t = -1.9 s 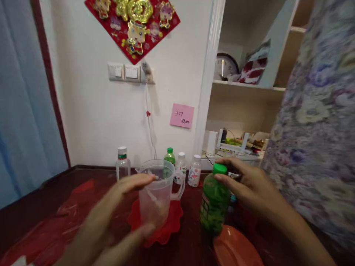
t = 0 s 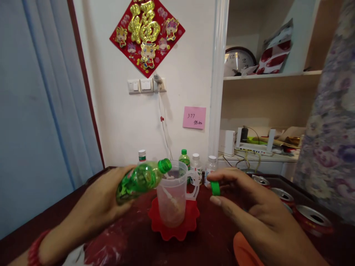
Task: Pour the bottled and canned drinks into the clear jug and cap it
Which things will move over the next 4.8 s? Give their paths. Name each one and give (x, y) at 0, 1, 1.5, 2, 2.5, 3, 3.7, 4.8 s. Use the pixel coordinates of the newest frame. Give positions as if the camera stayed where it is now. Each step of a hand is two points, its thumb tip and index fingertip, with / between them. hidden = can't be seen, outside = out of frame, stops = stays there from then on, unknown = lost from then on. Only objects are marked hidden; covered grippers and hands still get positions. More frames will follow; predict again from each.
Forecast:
green plastic tea bottle: (140, 181) (149, 149) (157, 151) (155, 151) (158, 171) (164, 182) (170, 183) (127, 162)
green bottle cap: (215, 188) (229, 179) (234, 178) (234, 177) (204, 178) (200, 185) (207, 186) (146, 145)
left hand: (131, 195)/(141, 169) (147, 148)/(160, 148) (157, 149)/(168, 153) (151, 150)/(164, 148) (145, 177)/(161, 159) (146, 187)/(166, 168) (151, 185)/(168, 166) (130, 174)/(128, 154)
right hand: (214, 194)/(207, 181) (227, 184)/(221, 170) (231, 183)/(224, 169) (232, 184)/(226, 169) (201, 184)/(200, 172) (200, 191)/(197, 181) (204, 182)/(204, 190) (205, 185)/(197, 174)

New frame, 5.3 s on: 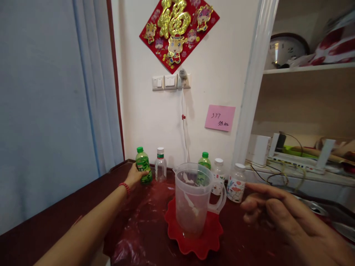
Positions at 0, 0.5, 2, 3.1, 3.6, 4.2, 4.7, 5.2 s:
green bottle cap: (156, 148) (148, 151) stops
green plastic tea bottle: (204, 168) (204, 168) (183, 152) (172, 236) (173, 239) (166, 229) (156, 156) (164, 148)
green bottle cap: (205, 154) (205, 154) (179, 137) (199, 221) (210, 233) (224, 215) (248, 199) (256, 195)
right hand: (264, 200)/(247, 190) (275, 191)/(253, 185) (290, 179)/(274, 175) (214, 252)/(202, 211) (222, 246)/(206, 243) (233, 229)/(218, 213) (256, 209)/(250, 192) (267, 205)/(262, 188)

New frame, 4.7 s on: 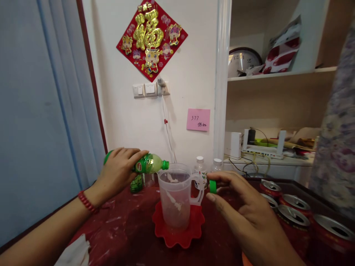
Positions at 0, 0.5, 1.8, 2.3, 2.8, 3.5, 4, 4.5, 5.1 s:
green plastic tea bottle: (138, 162) (150, 154) (174, 151) (179, 172) (178, 185) (180, 185) (141, 167) (112, 180) (134, 169)
green bottle cap: (212, 186) (219, 182) (227, 180) (209, 181) (201, 190) (204, 192) (166, 153) (113, 161) (119, 160)
left hand: (138, 167)/(148, 153) (145, 155)/(160, 153) (164, 152)/(179, 155) (157, 179)/(169, 158) (159, 189)/(174, 169) (159, 183)/(174, 166) (142, 173)/(143, 150) (127, 177)/(120, 173) (123, 170)/(113, 168)
right hand: (212, 192)/(207, 179) (219, 187)/(214, 174) (226, 187)/(220, 172) (208, 187)/(206, 173) (203, 197)/(197, 186) (202, 197)/(198, 183) (215, 185)/(197, 197) (216, 182)/(207, 191) (234, 167)/(220, 175)

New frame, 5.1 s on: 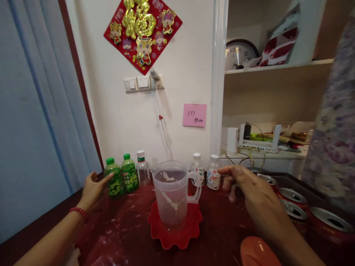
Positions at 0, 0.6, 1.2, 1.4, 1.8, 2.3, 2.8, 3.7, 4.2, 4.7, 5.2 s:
clear bottle with yellow-green fruit label: (196, 171) (196, 171) (201, 172) (199, 167) (226, 174) (199, 196) (179, 225) (133, 166) (137, 159) (143, 151) (156, 149)
white bottle cap: (196, 156) hidden hidden hidden (219, 137) (207, 144) (211, 207) (226, 186) (232, 183) (233, 183) (236, 182)
left hand: (114, 170)/(104, 169) (206, 152)/(207, 143) (205, 162)/(205, 158) (202, 158)/(204, 154) (230, 148)/(226, 136) (232, 259)/(206, 168) (184, 255)/(183, 202) (123, 176)/(135, 154) (126, 156)/(145, 150) (137, 147)/(158, 147) (149, 144)/(168, 145)
right hand: (234, 165)/(218, 173) (252, 156)/(237, 163) (260, 153)/(245, 160) (249, 157)/(240, 162) (225, 178)/(231, 149) (210, 203)/(202, 166) (201, 211)/(204, 215) (222, 193)/(213, 174) (228, 189)/(220, 170) (231, 189)/(220, 169) (232, 189)/(224, 169)

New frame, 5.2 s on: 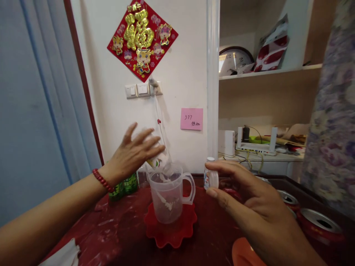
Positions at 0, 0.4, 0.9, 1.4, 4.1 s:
clear bottle with yellow-green fruit label: (152, 151) (145, 160) (157, 184) (159, 186) (135, 187)
white bottle cap: (213, 180) (209, 177) (188, 190) (192, 190) (132, 167)
clear bottle with pink-red fruit label: (207, 177) hidden hidden hidden (214, 169)
left hand: (145, 147)/(163, 148) (133, 160)/(151, 149) (142, 188)/(159, 169) (143, 189)/(162, 170) (217, 167)/(212, 165)
right hand: (212, 187)/(205, 169) (206, 184)/(205, 164) (187, 198)/(182, 178) (185, 193)/(185, 188) outside/(315, 141)

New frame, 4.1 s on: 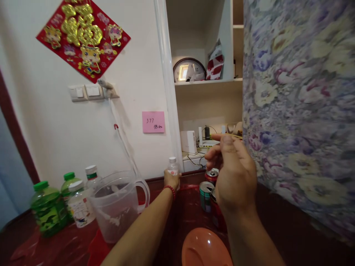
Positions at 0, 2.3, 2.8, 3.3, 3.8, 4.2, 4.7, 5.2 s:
clear bottle with pink-red fruit label: (173, 172) (36, 260) (68, 182) (67, 177) (85, 173) (84, 171) (84, 196) (72, 223)
white bottle cap: (172, 160) (45, 235) (101, 202) (102, 197) (106, 194) (115, 189) (107, 200) (64, 224)
left hand: (178, 169)/(175, 168) outside/(58, 224) (55, 195)/(76, 170) (63, 180)/(87, 169) (81, 183)/(104, 175) (83, 176)/(107, 167) (83, 209)/(88, 180) (65, 232)/(80, 198)
right hand: (227, 134)/(213, 139) (104, 228)/(94, 205) (124, 207)/(129, 177) (120, 200)/(124, 178) (121, 196)/(122, 175) (127, 196)/(131, 171) (117, 205)/(125, 184) (102, 223)/(91, 208)

